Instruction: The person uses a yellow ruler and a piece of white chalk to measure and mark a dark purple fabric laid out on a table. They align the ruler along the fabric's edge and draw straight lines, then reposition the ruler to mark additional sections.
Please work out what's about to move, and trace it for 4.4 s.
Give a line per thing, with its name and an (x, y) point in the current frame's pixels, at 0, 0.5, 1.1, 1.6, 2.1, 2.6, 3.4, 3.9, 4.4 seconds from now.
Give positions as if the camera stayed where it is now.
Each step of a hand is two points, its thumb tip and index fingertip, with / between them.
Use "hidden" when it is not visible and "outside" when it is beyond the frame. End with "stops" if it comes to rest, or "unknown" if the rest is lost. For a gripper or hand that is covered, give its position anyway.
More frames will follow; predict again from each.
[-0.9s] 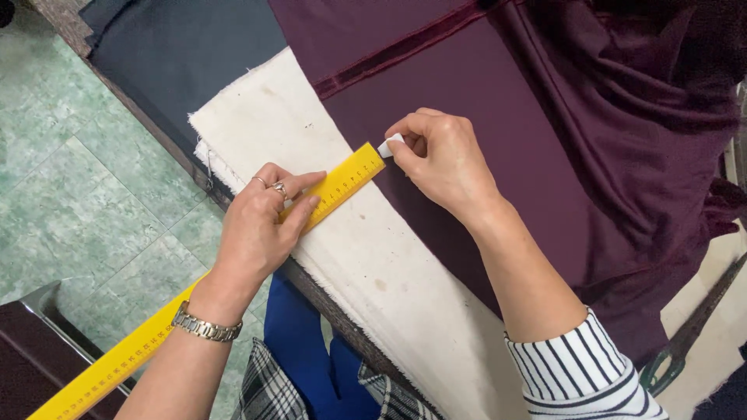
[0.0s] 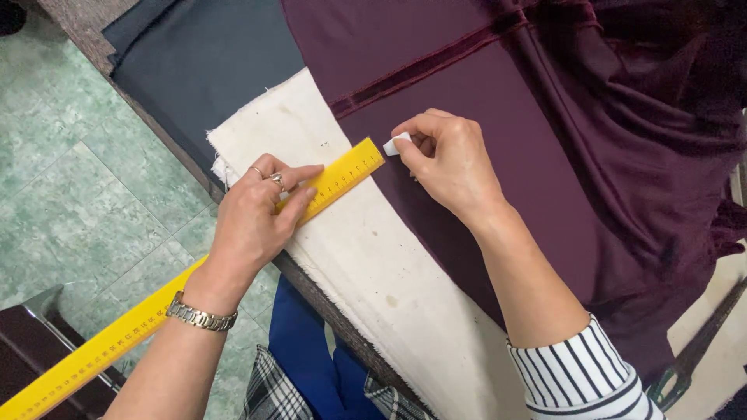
yellow ruler: (177, 292) (170, 293) (158, 246) (155, 249) (148, 217) (145, 210) (118, 139) (308, 150) (348, 151)
white tailor's chalk: (396, 144) (402, 176) (381, 118) (370, 111) (377, 88) (361, 89) (316, 343) (402, 271) (580, 307)
left hand: (311, 188)/(319, 171) (306, 186)/(316, 168) (292, 156)/(302, 139) (290, 159)/(301, 142) (275, 135)/(284, 117) (272, 131)/(284, 115) outside (278, 116)/(285, 120) (323, 111)/(327, 116)
right hand: (405, 142)/(394, 135) (406, 159)/(398, 164) (390, 115)/(379, 109) (377, 108)/(366, 106) (386, 86)/(374, 79) (370, 86)/(357, 80) (322, 337)/(313, 328) (408, 272)/(410, 267) (564, 319)/(579, 297)

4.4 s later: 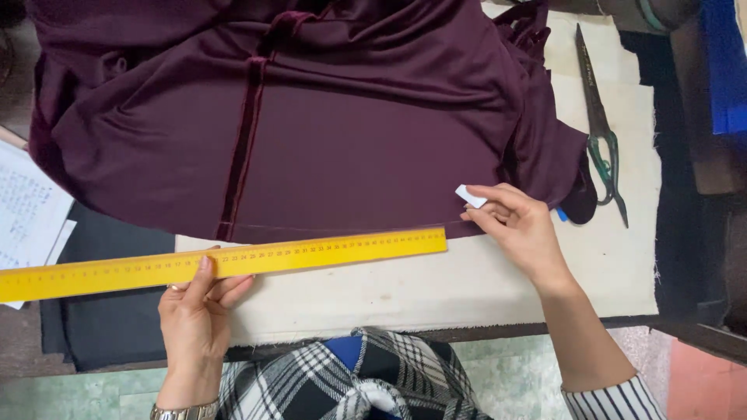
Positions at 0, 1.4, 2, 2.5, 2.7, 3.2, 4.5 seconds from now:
yellow ruler: (251, 259) (244, 255) (245, 251) (243, 246) (241, 245) (236, 242) outside
white tailor's chalk: (470, 196) (428, 224) (402, 226) (372, 227) (355, 227) (312, 227) (365, 235)
left hand: (207, 260)/(216, 256) (208, 254)/(217, 256) (208, 248)/(218, 254) (209, 245)/(217, 258) (207, 243)/(215, 252) (208, 238)/(214, 245) outside/(10, 281)
right hand: (469, 213)/(465, 191) (436, 227)/(427, 222) (410, 229)/(402, 225) (380, 229)/(373, 227) (363, 229)/(359, 229) (318, 228)/(314, 229) (370, 238)/(375, 232)

